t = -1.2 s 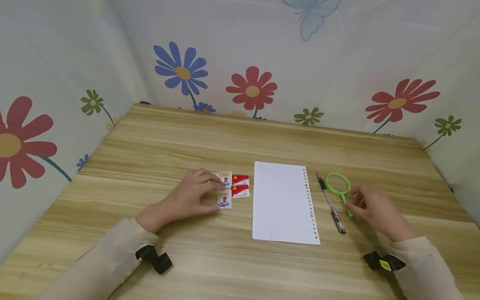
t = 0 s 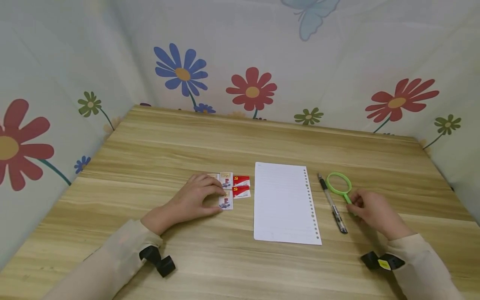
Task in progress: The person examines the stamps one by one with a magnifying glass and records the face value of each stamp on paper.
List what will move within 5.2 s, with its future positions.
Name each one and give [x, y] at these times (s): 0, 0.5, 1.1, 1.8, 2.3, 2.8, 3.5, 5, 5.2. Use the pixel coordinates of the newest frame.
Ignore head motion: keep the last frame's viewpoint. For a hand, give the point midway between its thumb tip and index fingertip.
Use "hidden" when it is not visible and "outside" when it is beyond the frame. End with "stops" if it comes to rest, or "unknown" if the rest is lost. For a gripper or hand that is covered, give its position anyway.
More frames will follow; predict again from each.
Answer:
green magnifying glass: [343, 192] [349, 185] [334, 169] [285, 175] [252, 195] [242, 206] [242, 210] [285, 184] [299, 181]
left hand: [220, 201] [220, 202] [219, 199] [219, 200] [219, 200] [216, 200] [217, 200] [246, 189] [249, 192]
right hand: [340, 205] [345, 199] [336, 184] [293, 185] [261, 201] [253, 208] [253, 211] [293, 194] [305, 192]

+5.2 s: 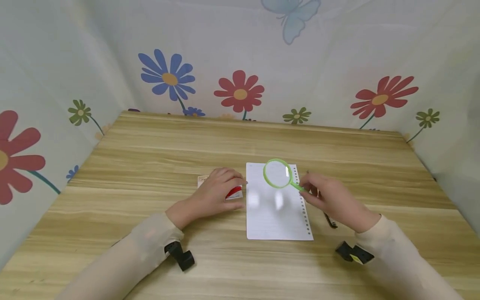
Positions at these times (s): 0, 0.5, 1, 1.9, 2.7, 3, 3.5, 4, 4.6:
green magnifying glass: [288, 181] [316, 179] [333, 183] [342, 189] stops
right hand: [294, 192] [320, 191] [336, 195] [346, 200] [346, 203] [347, 198] [336, 187] [319, 186] [308, 192]

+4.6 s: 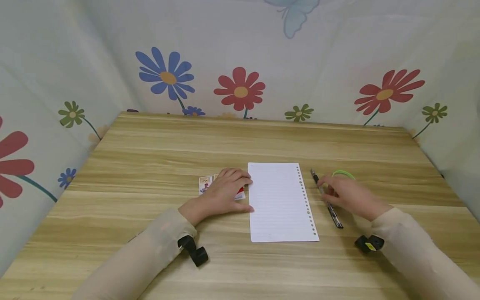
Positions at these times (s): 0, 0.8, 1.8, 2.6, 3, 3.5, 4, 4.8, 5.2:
black and clear pen: [327, 199] [328, 193] [325, 169] [337, 157] [340, 160] [326, 169] [326, 168] [315, 158] [301, 155]
right hand: [313, 191] [312, 187] [316, 173] [317, 167] [316, 164] [303, 175] [298, 171] [278, 161] [263, 160]

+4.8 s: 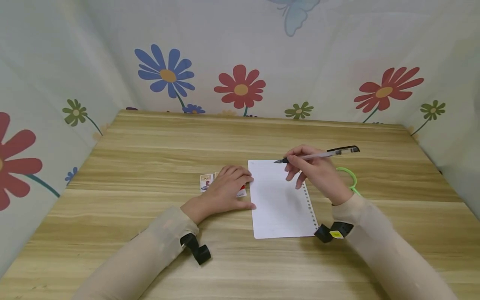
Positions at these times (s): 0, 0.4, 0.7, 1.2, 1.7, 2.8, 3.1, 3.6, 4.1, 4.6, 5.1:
black and clear pen: [317, 155] [303, 152] [292, 153] [287, 161] [289, 165] [289, 166] [291, 164] [288, 165] [290, 165] [291, 165] [295, 164]
right hand: [280, 158] [265, 157] [257, 159] [254, 165] [259, 168] [259, 170] [261, 169] [260, 169] [262, 166] [263, 169] [267, 168]

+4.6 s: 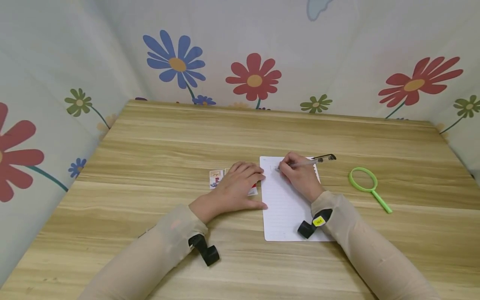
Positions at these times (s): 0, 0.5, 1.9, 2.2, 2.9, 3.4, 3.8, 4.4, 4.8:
black and clear pen: [305, 163] [310, 162] [314, 160] stops
right hand: [275, 166] [280, 165] [283, 162] [282, 163] [282, 163] [285, 164] [283, 164] [284, 164] [287, 164]

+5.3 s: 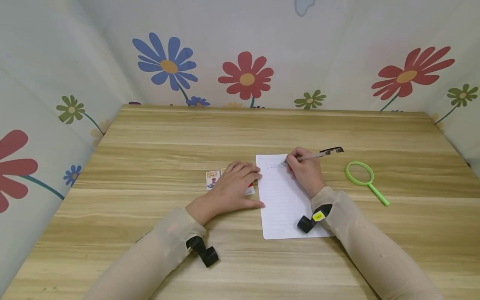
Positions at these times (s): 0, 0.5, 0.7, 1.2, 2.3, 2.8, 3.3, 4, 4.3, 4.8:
black and clear pen: [312, 156] [311, 156] [312, 155] [315, 151] [333, 162] [338, 173] [343, 179] [343, 182] [344, 183] [346, 193]
right hand: [282, 159] [280, 155] [280, 155] [280, 152] [294, 153] [306, 158] [315, 161] [330, 155] [330, 159] [329, 165]

